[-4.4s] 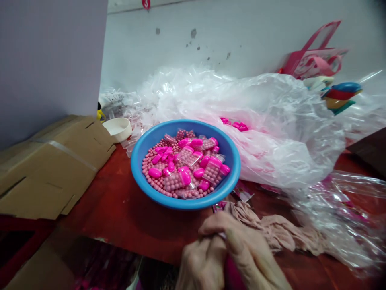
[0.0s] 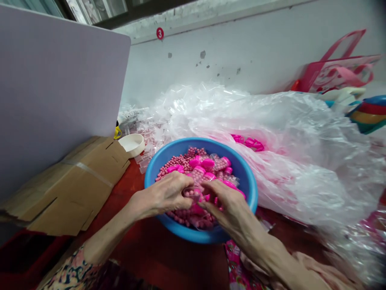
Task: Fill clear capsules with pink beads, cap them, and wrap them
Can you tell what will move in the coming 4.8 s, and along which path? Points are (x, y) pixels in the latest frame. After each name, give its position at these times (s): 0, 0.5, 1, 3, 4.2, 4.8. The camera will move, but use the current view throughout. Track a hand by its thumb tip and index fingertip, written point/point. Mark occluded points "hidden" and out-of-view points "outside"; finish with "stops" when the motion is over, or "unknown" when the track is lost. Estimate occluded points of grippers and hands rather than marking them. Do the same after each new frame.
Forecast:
clear capsule body with pink beads: (193, 193) (193, 186) (161, 173) (174, 197) (177, 201) (176, 200)
pink capsule cap: hidden hidden (179, 176) (187, 197) (188, 194) (191, 192)
left hand: (189, 202)/(183, 200) (193, 195)/(190, 188) (165, 173)/(159, 172) (182, 195)/(185, 190) (189, 201)/(187, 197) (183, 192)/(182, 190)
right hand: (205, 199)/(198, 191) (191, 196)/(196, 203) (187, 171)/(189, 176) (216, 198)/(202, 198) (181, 214)/(185, 177) (184, 206)/(184, 177)

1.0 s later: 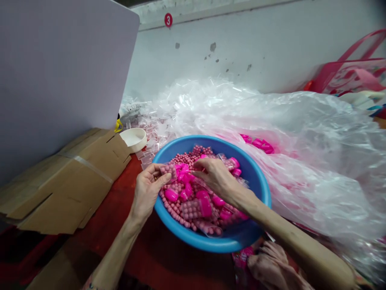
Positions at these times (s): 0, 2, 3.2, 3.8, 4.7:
clear capsule body with pink beads: (168, 172) (182, 199) (186, 204) (185, 203) (192, 205)
pink capsule cap: (186, 176) (197, 200) (198, 197) (200, 194) (197, 191)
left hand: (172, 172)/(166, 171) (191, 197)/(194, 192) (201, 206)/(197, 201) (194, 195)/(192, 193) (191, 191)/(191, 193)
right hand: (195, 170)/(196, 176) (233, 205)/(214, 202) (190, 219)/(196, 178) (191, 209)/(194, 178) unknown

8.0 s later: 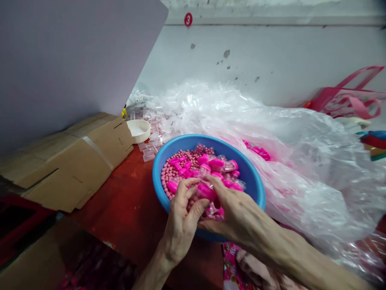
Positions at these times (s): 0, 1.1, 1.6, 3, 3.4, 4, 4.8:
clear capsule body with pink beads: (196, 197) (215, 245) (222, 286) hidden (216, 248) (214, 223) (212, 200)
pink capsule cap: (207, 191) (215, 230) (235, 283) hidden (227, 246) (203, 207) (221, 213)
left hand: (204, 196)/(201, 183) (231, 246)/(226, 229) (242, 289)/(242, 279) unknown

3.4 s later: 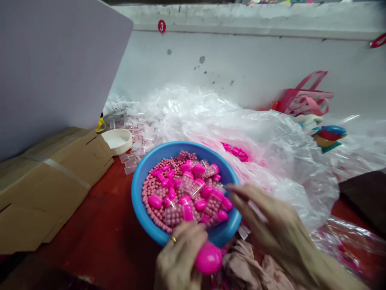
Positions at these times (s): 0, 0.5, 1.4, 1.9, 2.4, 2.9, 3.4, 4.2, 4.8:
clear capsule body with pink beads: (195, 266) (195, 237) (195, 209) stops
pink capsule cap: (209, 259) (187, 218) (203, 222) stops
left hand: (200, 245)/(207, 224) (184, 211)/(195, 201) (157, 177)/(167, 172) (158, 175)/(164, 169) (162, 170)/(166, 171) (160, 170)/(163, 170) (164, 177)/(166, 175) (165, 182)/(168, 179) (181, 179)/(176, 177)
right hand: (235, 202)/(225, 194) (206, 175)/(207, 174) (207, 177)/(205, 175) (202, 179)/(206, 182) unknown

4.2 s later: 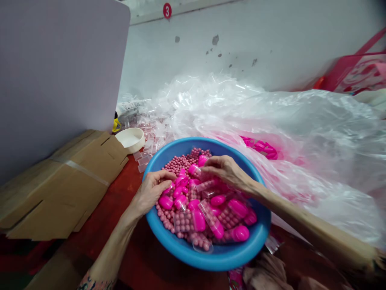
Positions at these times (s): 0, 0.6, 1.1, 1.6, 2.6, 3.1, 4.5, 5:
clear capsule body with pink beads: hidden hidden (191, 153) (191, 149) outside outside outside outside
pink capsule cap: hidden hidden (193, 188) (206, 173) outside outside outside outside
left hand: (173, 183)/(177, 180) (191, 181)/(185, 179) (199, 149)/(195, 146) (198, 149)/(195, 149) outside outside outside outside
right hand: (201, 169)/(207, 175) (199, 199)/(184, 176) (213, 209)/(203, 188) (207, 180)/(204, 187) outside outside outside outside/(205, 286)

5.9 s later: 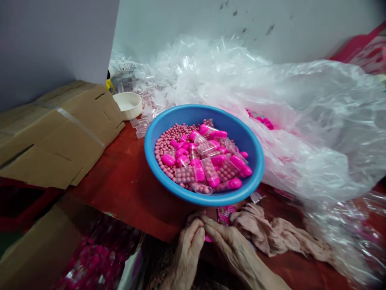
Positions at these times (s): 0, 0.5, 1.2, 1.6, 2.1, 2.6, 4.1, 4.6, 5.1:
clear capsule body with pink beads: (201, 236) (205, 238) hidden hidden hidden (214, 256) hidden (258, 227) hidden
pink capsule cap: (208, 238) (209, 234) (210, 243) (213, 245) (218, 247) (223, 251) hidden (252, 195) hidden
left hand: (203, 225)/(211, 221) (213, 236)/(218, 236) (209, 238)/(211, 214) (211, 238)/(214, 217) (211, 237)/(218, 221) (219, 254)/(220, 257) unknown
right hand: (206, 226)/(194, 222) (227, 231)/(221, 222) (201, 217)/(202, 218) (212, 220)/(200, 215) (208, 220)/(199, 220) (231, 231)/(218, 241) unknown

